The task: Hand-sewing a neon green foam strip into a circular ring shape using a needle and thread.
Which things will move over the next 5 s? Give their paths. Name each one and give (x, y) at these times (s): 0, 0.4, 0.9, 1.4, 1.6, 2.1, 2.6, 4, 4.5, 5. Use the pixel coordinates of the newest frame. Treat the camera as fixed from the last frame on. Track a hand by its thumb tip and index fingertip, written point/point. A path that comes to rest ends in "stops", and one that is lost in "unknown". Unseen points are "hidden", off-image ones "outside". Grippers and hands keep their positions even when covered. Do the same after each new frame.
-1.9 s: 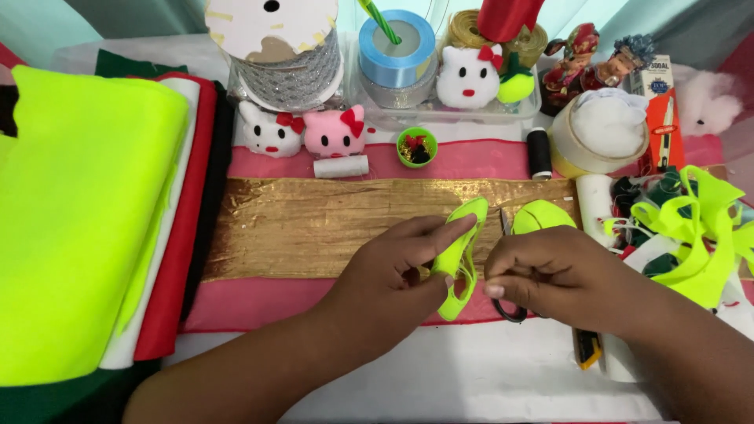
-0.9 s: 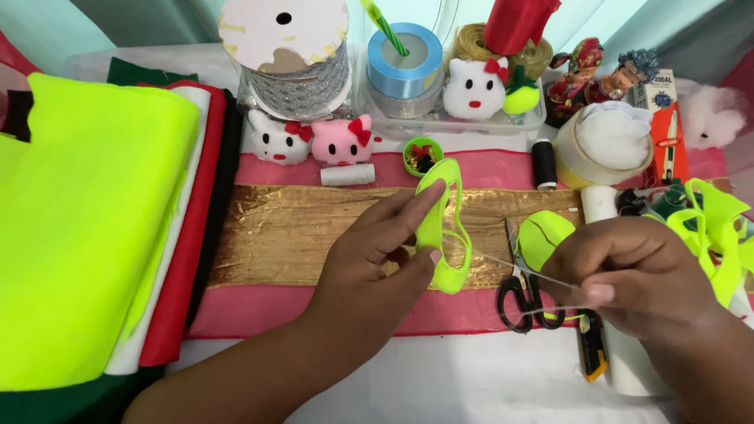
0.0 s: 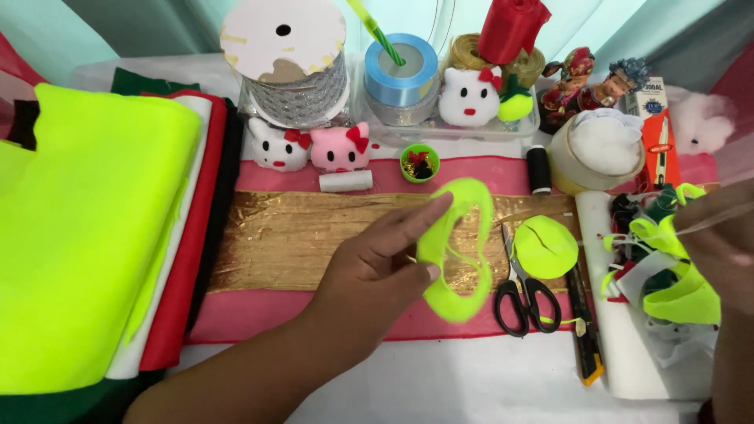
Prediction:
neon green foam ring strip: (455, 250) (464, 258) (481, 282) (474, 281) (473, 276) (472, 276) (466, 270) (441, 247) (436, 245) (449, 238)
sewing needle with white thread: (501, 291) (479, 291) (485, 282) (542, 243) (529, 256) (493, 291) (597, 291) (605, 246) (576, 243) (496, 270)
left hand: (432, 269)/(448, 203) (448, 284)/(469, 225) (457, 301)/(492, 250) (454, 305)/(475, 235) (454, 301)/(476, 236) (453, 302)/(483, 242) (445, 291)/(471, 228) (418, 255)/(448, 221) (423, 254)/(453, 225) (437, 275)/(475, 294)
right hand: (708, 241)/(712, 221) (484, 307)/(481, 273) (483, 285)/(476, 300) (547, 248)/(547, 238) (513, 292)/(506, 263) (510, 302)/(497, 292) (613, 291)/(597, 281) (657, 208)/(641, 213) (595, 233)/(584, 240) (507, 253)/(483, 256)

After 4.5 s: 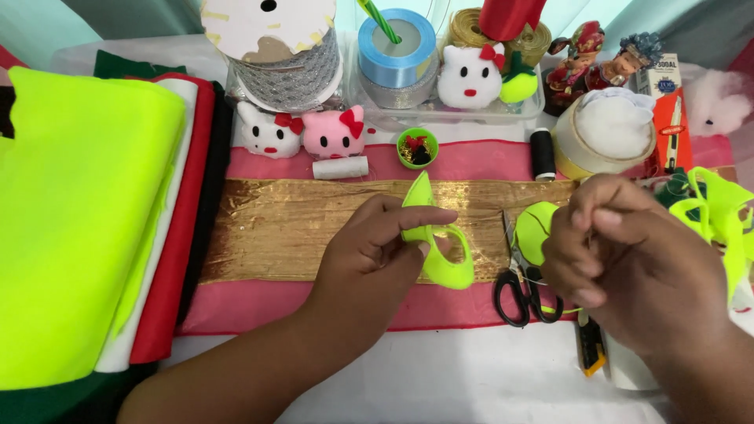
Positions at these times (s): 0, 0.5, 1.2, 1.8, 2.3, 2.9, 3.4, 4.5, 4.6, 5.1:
neon green foam ring strip: (434, 236) (446, 228) (490, 218) (492, 216) (483, 213) (475, 210) (440, 234) (455, 241) (452, 239) (439, 228)
sewing needle with white thread: (582, 233) (497, 261) (485, 235) (477, 224) hidden hidden hidden (495, 286) (484, 283) (489, 254)
left hand: (419, 245)/(451, 215) (432, 268)/(471, 289) (443, 279)/(484, 302) (439, 258)/(449, 237) (442, 248)/(449, 225) (426, 229)/(431, 215) (435, 241)/(446, 225) (453, 271)/(472, 256) (452, 271)/(470, 254) (439, 254)/(458, 237)
right hand: (602, 222)/(590, 230) (508, 243)/(483, 246) (546, 250)/(542, 243) (550, 237)/(539, 223) (553, 205)/(554, 217) (550, 195)/(563, 215) (532, 232)/(526, 236) (512, 269)/(496, 280) (501, 279)/(482, 281) (498, 266)/(483, 243)

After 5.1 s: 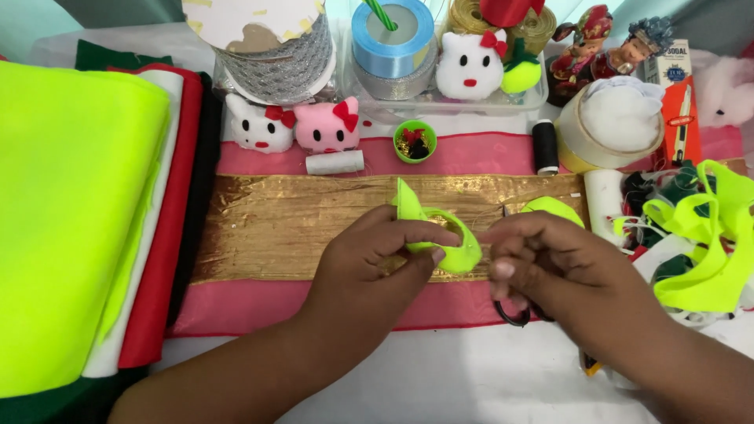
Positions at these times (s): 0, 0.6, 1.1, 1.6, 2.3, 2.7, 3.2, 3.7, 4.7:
neon green foam ring strip: (436, 230) (438, 230) (443, 231) (443, 230) (446, 229) (450, 232) (459, 248) (470, 276) (471, 272)
sewing needle with white thread: (488, 254) (470, 280) (471, 280) (474, 278) (481, 278) (488, 288) (464, 286) (459, 299) (506, 252)
left hand: (436, 256)/(456, 239) (442, 268)/(463, 253) (443, 273)/(467, 261) (445, 274)/(475, 266) (445, 278)/(479, 281) (448, 283)/(487, 285) (454, 276)/(470, 252) (463, 289)/(481, 263) (457, 282)/(471, 259)
right hand: (497, 267)/(482, 243) (480, 286)/(479, 291) (481, 289)/(482, 295) (480, 288)/(481, 291) (477, 281)/(477, 294) (485, 278)/(476, 287) (495, 265)/(488, 267) (486, 287)/(479, 283) (525, 246)/(531, 245)

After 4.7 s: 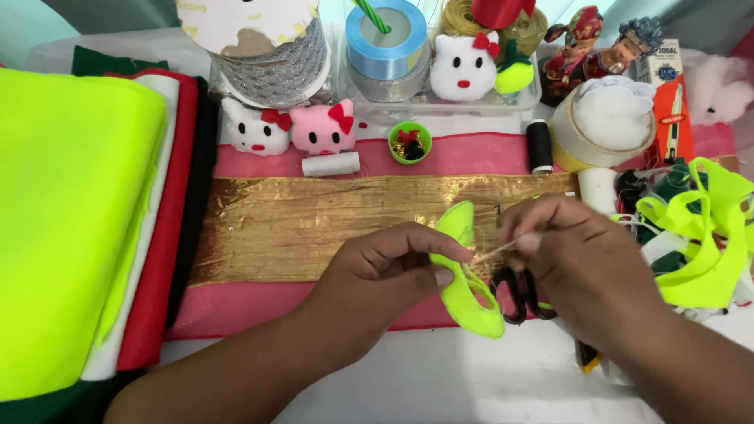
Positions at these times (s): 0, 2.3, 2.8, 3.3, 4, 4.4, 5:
neon green foam ring strip: (464, 269) (436, 262) (434, 268) (431, 265) (424, 242) (427, 242) (435, 246)
left hand: (450, 278)/(464, 255) (408, 268)/(457, 224) (406, 273)/(460, 232) (402, 273)/(455, 228) (401, 255)/(429, 191) (407, 257)/(425, 189) (419, 263)/(439, 201)

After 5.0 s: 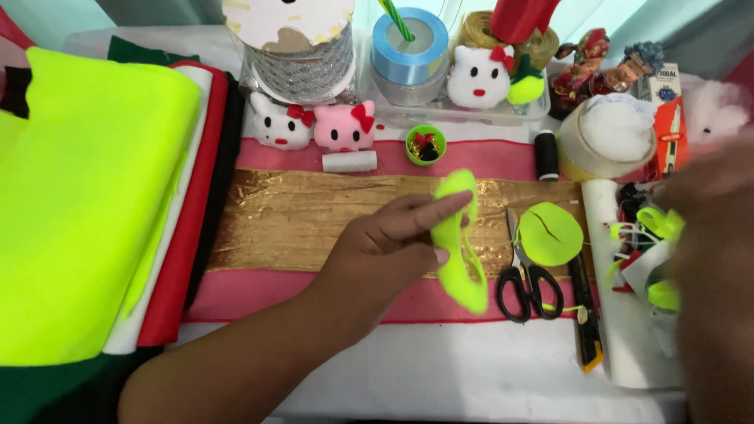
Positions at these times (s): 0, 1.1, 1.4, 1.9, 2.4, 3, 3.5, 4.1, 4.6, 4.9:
neon green foam ring strip: (458, 243) (482, 263) (481, 265) (484, 283) (470, 259) (474, 267) (475, 270) (481, 277) (481, 281) (481, 269)
left hand: (442, 258)/(464, 200) (480, 284)/(498, 231) (479, 283)/(499, 231) (482, 291)/(499, 238) (469, 270)/(484, 222) (469, 274)/(490, 227) (470, 274)/(490, 229) (475, 279)/(489, 233) (479, 280)/(494, 235) (481, 287)/(495, 233)
right hand: (638, 201)/(631, 210) (512, 287)/(490, 277) (511, 287)/(490, 279) (509, 288)/(493, 286) (511, 280)/(494, 276) (505, 282)/(487, 274) (504, 284)/(488, 271) (507, 284)/(488, 276) (503, 290)/(493, 278) (510, 275)/(489, 262)

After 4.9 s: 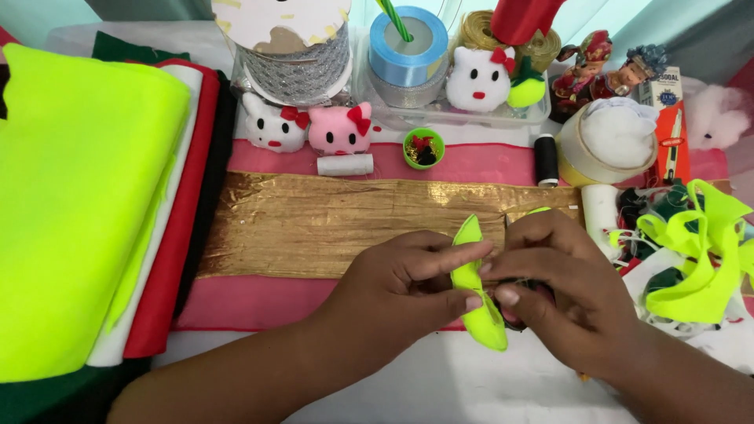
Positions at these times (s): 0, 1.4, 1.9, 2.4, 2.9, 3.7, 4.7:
neon green foam ring strip: (476, 283) (459, 269) (459, 272) (450, 239) (443, 241) (449, 214) (448, 239)
sewing needle with white thread: (490, 287) hidden hidden hidden (460, 258) hidden hidden
left hand: (475, 302)/(491, 245) (430, 276)/(464, 224) (427, 279)/(463, 226) (436, 257)/(462, 217) (444, 259)/(458, 214) (424, 218)/(397, 144) (410, 206)/(415, 147)

